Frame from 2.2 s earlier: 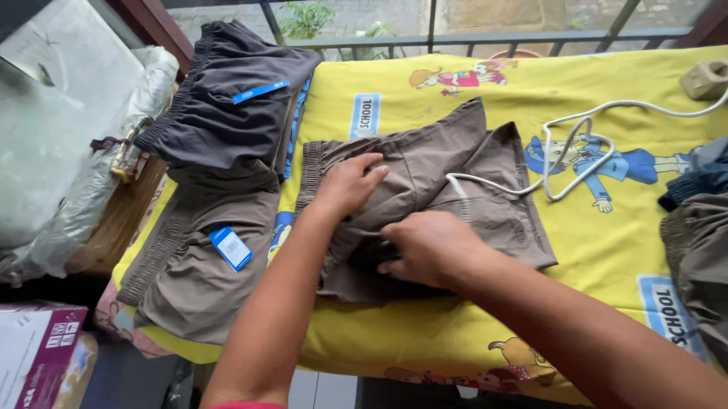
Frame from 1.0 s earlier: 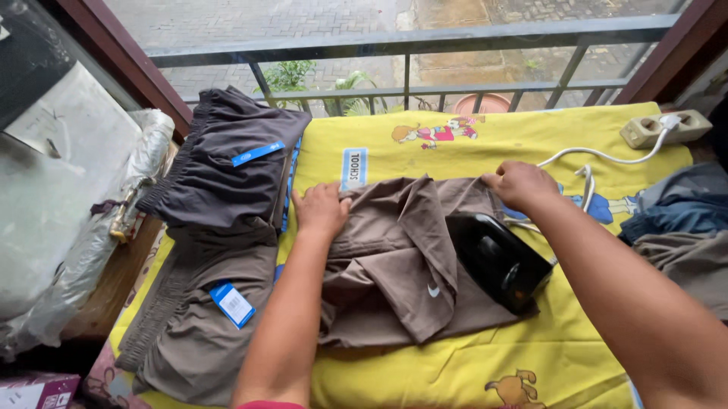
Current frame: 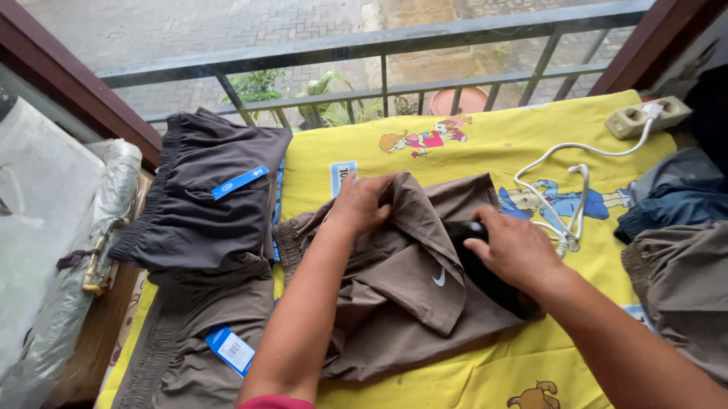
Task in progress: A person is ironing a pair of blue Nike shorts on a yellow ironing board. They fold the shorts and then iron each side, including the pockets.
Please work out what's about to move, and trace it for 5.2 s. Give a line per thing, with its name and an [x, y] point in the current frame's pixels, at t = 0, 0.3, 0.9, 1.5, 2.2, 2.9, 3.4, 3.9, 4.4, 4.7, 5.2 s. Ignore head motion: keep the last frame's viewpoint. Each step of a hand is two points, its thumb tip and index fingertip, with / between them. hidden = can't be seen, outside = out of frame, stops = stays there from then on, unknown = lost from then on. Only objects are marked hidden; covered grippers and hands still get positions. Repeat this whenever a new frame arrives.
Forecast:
brown-grey Nike shorts: [398, 273] [399, 288] [406, 278] [403, 280] [404, 283] [411, 276] [411, 288] [395, 281] [406, 280] [407, 276] [413, 270]
black iron with white cord: [491, 267] [473, 251] [440, 229] [387, 219] [342, 219] [461, 207] [437, 221] [417, 207] [469, 205] [528, 201] [570, 183]
left hand: [387, 208]/[397, 175] [386, 254]/[392, 241] [323, 221]/[320, 218] [343, 245]/[334, 203] [336, 253]/[307, 208] [386, 225]/[393, 210] [412, 231]/[409, 220] [525, 304]/[525, 308] [536, 330]/[529, 292] [528, 347]/[523, 302] [463, 340]/[472, 301]
right hand: [471, 245]/[478, 221] [453, 224]/[463, 204] [418, 231]/[422, 206] [376, 229]/[374, 208] [324, 220]/[332, 205] [437, 181]/[450, 166] [415, 210]/[420, 191] [398, 204]/[406, 184] [438, 190]/[459, 179] [499, 174]/[523, 167] [468, 194]/[477, 169]

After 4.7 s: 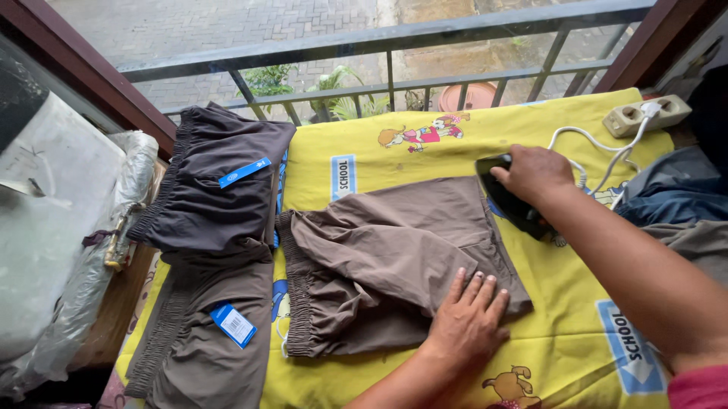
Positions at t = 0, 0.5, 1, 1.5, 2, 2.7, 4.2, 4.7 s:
brown-grey Nike shorts: [398, 264] [403, 258] [407, 267] [398, 251] [401, 252] [400, 255] [422, 244] [420, 216]
black iron with white cord: [518, 195] [561, 179] stops
left hand: [508, 333]/[506, 291] [443, 322]/[452, 287] [428, 199]/[423, 174] [453, 274]/[445, 273] [462, 278]/[451, 279] [442, 247]/[441, 248] [327, 207]/[304, 244] [333, 208]/[293, 190]
right hand: [491, 169]/[516, 163] [462, 188]/[472, 164] [432, 220]/[434, 185] [452, 179]/[459, 184] [451, 178]/[459, 180] [466, 184]/[479, 167] [508, 197]/[500, 191] [489, 195]/[517, 148]

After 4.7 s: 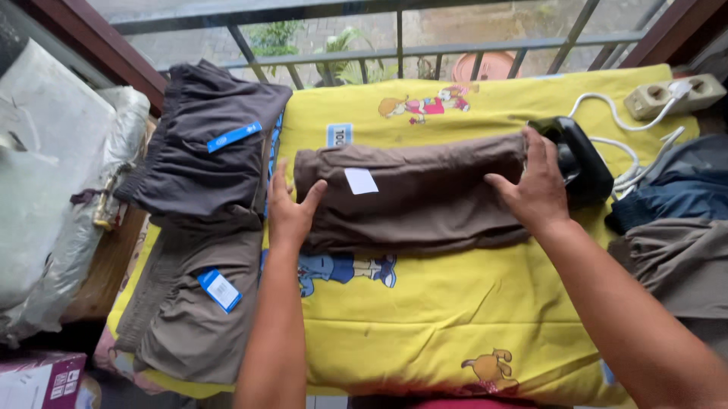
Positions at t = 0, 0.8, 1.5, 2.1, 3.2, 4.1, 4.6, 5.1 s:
brown-grey Nike shorts: [415, 195] [419, 235] [421, 216] [416, 221] [410, 221] [409, 220] [399, 214] [400, 208]
black iron with white cord: [574, 161] [574, 161] [561, 165] [467, 193] [469, 239] [466, 256] [408, 248] [378, 257]
left hand: [324, 182]/[285, 161] [324, 212]/[302, 228] [412, 216]/[419, 182] [478, 291]/[496, 272] [364, 279]/[376, 257] [409, 286]/[417, 276] [408, 319]/[406, 286] [365, 293]/[355, 263]
right hand: [490, 177]/[525, 127] [497, 188]/[506, 197] [537, 139]/[555, 119] [449, 176]/[470, 162] [462, 237]/[474, 220] [459, 256]/[469, 238] [401, 247]/[425, 231] [367, 255]/[383, 237]

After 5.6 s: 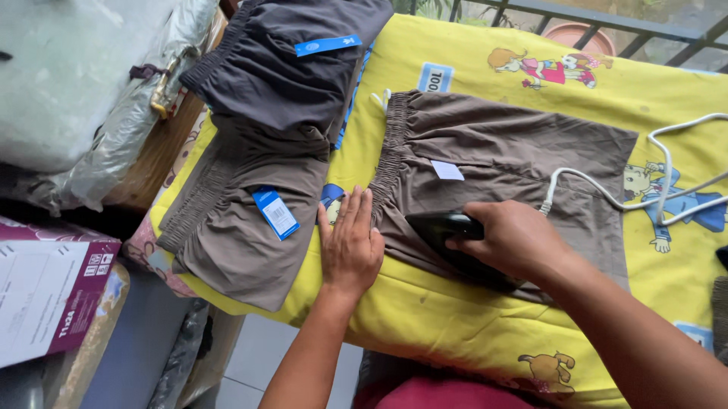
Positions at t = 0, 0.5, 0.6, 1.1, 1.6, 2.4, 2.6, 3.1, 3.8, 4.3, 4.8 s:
brown-grey Nike shorts: [500, 187] [498, 186] [501, 189] [503, 190] [503, 187] [491, 190] [497, 193] [495, 194] [480, 202] [471, 206] [484, 199]
black iron with white cord: [464, 247] [435, 249] [434, 247] [432, 218] [453, 227] [575, 203] [599, 176] [561, 152] [456, 126] [416, 113] [500, 133]
left hand: [375, 233]/[370, 191] [359, 232]/[346, 181] [350, 227]/[332, 178] [402, 219]/[370, 181] [424, 219]/[395, 178] [563, 270]/[535, 189] [568, 270]/[539, 196] [570, 277]/[567, 219] [589, 293]/[595, 252] [587, 293]/[589, 251] [576, 260]/[573, 190]
right hand: [454, 249]/[473, 233] [434, 257]/[448, 236] [419, 249]/[436, 231] [427, 217]/[447, 210] [446, 219]/[459, 208] [570, 174]/[600, 172] [592, 153]/[623, 147] [555, 152]/[579, 131] [441, 119]/[470, 105] [402, 106]/[433, 95] [480, 123]/[511, 113]

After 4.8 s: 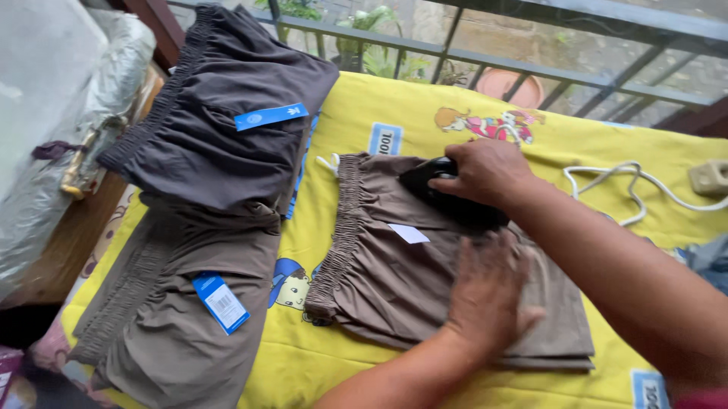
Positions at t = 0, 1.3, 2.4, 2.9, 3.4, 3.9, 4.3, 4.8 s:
brown-grey Nike shorts: [444, 259] [445, 263] [449, 250] [463, 262] [457, 257] [454, 255] [450, 254] [460, 257]
black iron with white cord: [453, 193] [482, 256] [482, 312] [550, 225] [567, 322] [537, 328] [488, 275] [570, 326]
left hand: [537, 318]/[527, 250] [377, 277]/[338, 232] [374, 299]/[351, 243] [510, 356]/[522, 331] [505, 353]/[508, 346] [496, 355]/[486, 359] [499, 354]/[487, 358] [495, 355]/[495, 353]
right hand: [432, 184]/[460, 172] [463, 233]/[486, 232] [467, 302]/[498, 293] [546, 191]/[572, 194] [557, 298]/[576, 294] [527, 326]/[545, 308] [475, 265]/[497, 253] [560, 302]/[587, 300]

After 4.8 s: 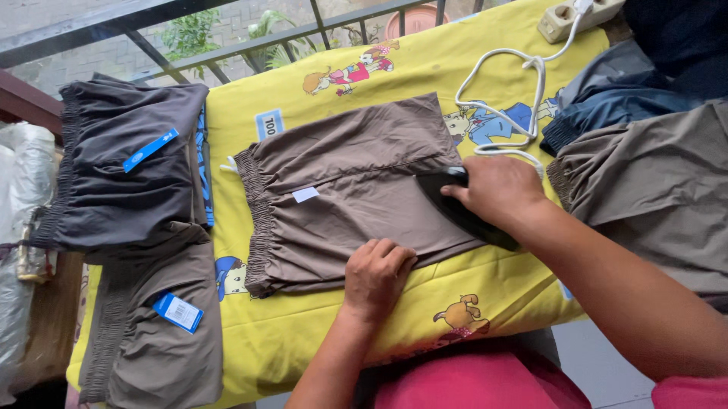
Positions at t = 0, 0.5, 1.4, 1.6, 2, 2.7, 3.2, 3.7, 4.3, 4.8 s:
brown-grey Nike shorts: [358, 193] [366, 194] [347, 196] [340, 199] [337, 196] [343, 193] [336, 189] [305, 198] [332, 195] [351, 192]
black iron with white cord: [466, 207] [509, 188] [429, 180] [436, 205] [398, 220] [368, 246] [345, 251] [306, 267] [364, 252] [450, 197]
left hand: [414, 258]/[410, 256] [323, 180]/[321, 174] [414, 268]/[359, 211] [396, 262]/[351, 224] [374, 278]/[325, 239] [349, 278]/[283, 240] [336, 290]/[268, 242] [298, 306]/[217, 265] [352, 257]/[326, 213] [386, 246]/[350, 197]
right hand: [447, 191]/[474, 180] [491, 164]/[530, 168] [402, 164]/[430, 153] [414, 192]/[442, 183] [378, 215]/[398, 200] [362, 258]/[372, 232] [336, 258]/[348, 230] [298, 276]/[307, 249] [352, 253]/[357, 237] [433, 184]/[465, 174]

